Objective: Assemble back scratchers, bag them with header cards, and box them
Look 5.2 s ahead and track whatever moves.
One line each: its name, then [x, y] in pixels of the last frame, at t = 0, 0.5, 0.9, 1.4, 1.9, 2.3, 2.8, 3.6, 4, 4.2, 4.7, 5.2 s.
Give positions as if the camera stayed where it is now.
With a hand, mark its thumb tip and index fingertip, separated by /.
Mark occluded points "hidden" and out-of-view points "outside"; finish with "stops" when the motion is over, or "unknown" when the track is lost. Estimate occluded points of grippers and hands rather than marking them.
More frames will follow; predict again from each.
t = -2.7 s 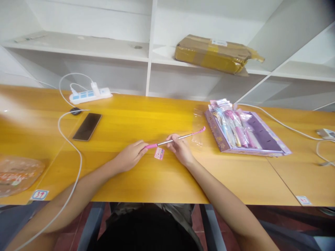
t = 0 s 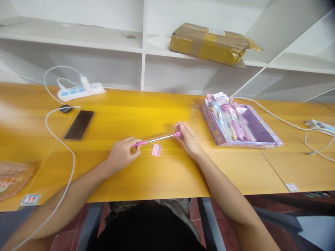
pink back scratcher handle: [139, 144] [140, 147] [141, 149] [139, 143] [138, 140] [112, 141] [101, 156] [132, 163] [141, 167] [140, 168] [139, 168] [94, 165]
telescopic metal shaft with pink claw: [163, 137] [160, 143] [159, 145] [159, 138] [158, 136] [169, 138] [192, 164] [174, 157] [161, 164] [161, 165] [161, 166] [184, 164]
left hand: [138, 146]/[144, 143] [140, 149]/[146, 145] [141, 151]/[147, 148] [141, 144]/[146, 141] [141, 142]/[141, 140] [113, 144]/[114, 142] [96, 160]/[99, 157] [125, 167]/[131, 162] [139, 171]/[142, 168] [141, 172]/[144, 167] [140, 171]/[141, 168] [87, 168]/[91, 163]
right hand: [180, 126]/[174, 128] [171, 133]/[166, 137] [167, 136]/[163, 141] [164, 140]/[163, 132] [166, 136]/[165, 136] [216, 141]/[208, 135] [262, 171]/[254, 165] [200, 157]/[196, 152] [174, 164]/[170, 161] [173, 166]/[168, 162] [172, 167]/[169, 166] [249, 165]/[241, 160]

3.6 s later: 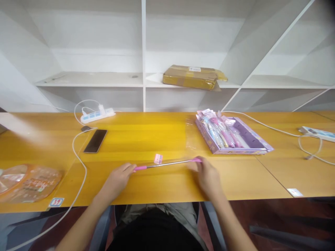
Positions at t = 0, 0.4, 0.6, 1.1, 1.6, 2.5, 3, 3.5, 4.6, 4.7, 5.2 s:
pink back scratcher handle: [139, 169] [146, 173] [145, 174] [144, 174] [108, 171] [113, 174] [121, 172] [147, 174] [109, 171] [109, 173] [113, 169]
telescopic metal shaft with pink claw: [174, 163] [163, 170] [163, 171] [164, 171] [183, 170] [181, 171] [178, 164] [165, 170] [178, 167] [181, 169] [178, 167]
left hand: [133, 171]/[137, 168] [144, 175]/[147, 174] [146, 176]/[148, 174] [145, 176]/[146, 174] [103, 173]/[106, 170] [113, 174]/[116, 173] [121, 173]/[125, 170] [146, 174]/[149, 172] [109, 172]/[111, 171] [105, 174]/[107, 172] [112, 170]/[112, 169]
right hand: [197, 163]/[194, 160] [175, 171]/[171, 168] [174, 171]/[170, 169] [173, 173]/[170, 172] [245, 170]/[238, 167] [235, 169]/[233, 169] [223, 161]/[218, 161] [175, 169]/[173, 171] [231, 170]/[227, 164] [242, 170]/[236, 166] [232, 168]/[230, 167]

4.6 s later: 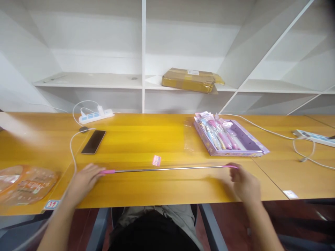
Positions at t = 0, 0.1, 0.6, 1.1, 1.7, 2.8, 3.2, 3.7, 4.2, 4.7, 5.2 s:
pink back scratcher handle: [107, 172] [107, 174] [111, 170] [114, 173] [147, 166] [146, 151] [145, 149] [147, 155] [150, 154] [168, 145] [165, 153]
telescopic metal shaft with pink claw: [176, 169] [180, 171] [177, 169] [178, 170] [165, 160] [155, 138] [151, 137] [155, 140] [159, 141] [180, 133] [151, 149]
clear plastic sleeve bag: [188, 137] [188, 137] [188, 137] [188, 137] [188, 137] [188, 137] [185, 129] [146, 141] [153, 149] [149, 146] [132, 135]
left hand: [107, 174]/[109, 172] [103, 175]/[105, 174] [111, 171]/[110, 170] [113, 173]/[114, 172] [148, 169]/[149, 170] [148, 150]/[148, 154] [147, 149]/[146, 144] [156, 158]/[156, 158] [158, 162]/[160, 164] [150, 152]/[151, 154] [134, 137]/[133, 141]
right hand: [229, 172]/[224, 166] [240, 172]/[234, 169] [229, 170]/[227, 169] [232, 171]/[230, 170] [177, 160]/[172, 156] [180, 137]/[180, 136] [186, 141]/[191, 135] [156, 157]/[156, 149] [155, 151]/[154, 152] [178, 135]/[176, 137] [160, 154]/[155, 155]

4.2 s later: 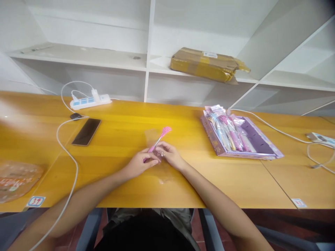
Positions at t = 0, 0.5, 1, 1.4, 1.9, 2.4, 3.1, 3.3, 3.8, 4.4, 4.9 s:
pink back scratcher handle: [150, 151] [171, 142] [168, 152] [168, 151] [167, 152] [157, 146] [154, 145] [155, 148] [147, 150] [147, 150] [150, 153]
telescopic metal shaft with pink claw: [161, 137] [188, 130] [151, 145] [152, 145] [150, 146] [138, 135] [132, 135] [132, 136] [129, 133] [130, 131] [136, 132]
clear plastic sleeve bag: [157, 153] [153, 151] [130, 132] [130, 132] [139, 138] [129, 130] [124, 131] [124, 133] [133, 140] [133, 138] [136, 136]
left hand: [158, 161]/[160, 162] [150, 150]/[150, 152] [131, 131]/[131, 135] [132, 131]/[132, 136] [144, 141]/[144, 141] [132, 130]/[131, 132] [138, 136]/[137, 138] [143, 140]/[141, 142] [153, 152]/[152, 153] [151, 149]/[150, 150] [157, 162]/[155, 157]
right hand: [156, 148]/[154, 149] [185, 132]/[182, 133] [162, 153]/[156, 152] [162, 151]/[155, 149] [161, 151]/[158, 140] [163, 148]/[160, 146] [162, 151]/[161, 147] [161, 153]/[161, 150] [156, 159]/[156, 151] [160, 160]/[157, 161] [157, 157]/[158, 157]

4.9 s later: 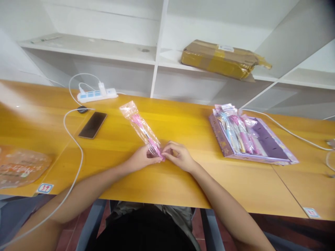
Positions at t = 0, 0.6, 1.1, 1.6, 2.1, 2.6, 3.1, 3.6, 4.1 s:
pink back scratcher handle: [155, 149] [157, 149] [157, 150] [157, 151] [157, 154] [160, 180] [156, 206] [156, 211] [153, 222]
telescopic metal shaft with pink claw: [141, 127] [143, 129] [143, 130] [143, 129] [150, 128] [167, 152] [157, 172] [156, 176] [155, 187]
clear plastic sleeve bag: [143, 131] [145, 132] [145, 133] [145, 132] [151, 134] [165, 161] [156, 190] [155, 195] [154, 199]
small pink header card: hidden hidden hidden hidden hidden hidden hidden [163, 155] [170, 143]
left hand: [162, 159]/[160, 154] [164, 160]/[162, 158] [164, 161]/[163, 158] [162, 159]/[163, 155] [162, 161]/[163, 158] [160, 159]/[160, 158] [157, 149]/[158, 144] [156, 145]/[156, 145] [156, 146]/[153, 151]
right hand: [163, 154]/[163, 154] [161, 157]/[164, 158] [161, 157]/[166, 159] [162, 152]/[165, 159] [165, 149]/[166, 155] [165, 155]/[165, 158] [163, 155]/[163, 160] [162, 160]/[161, 149] [172, 142]/[177, 142]

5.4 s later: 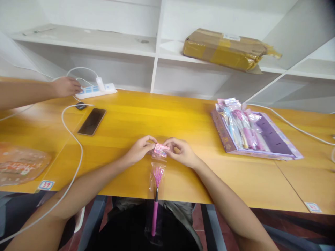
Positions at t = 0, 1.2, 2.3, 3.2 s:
small pink header card: [161, 149] [159, 156] stops
left hand: [158, 144]/[156, 144] [156, 142]/[155, 142] [159, 148]/[158, 150] [163, 162]/[160, 153]
right hand: [164, 150]/[163, 146] [166, 151]/[160, 151] [164, 156]/[163, 157] [161, 162]/[157, 152]

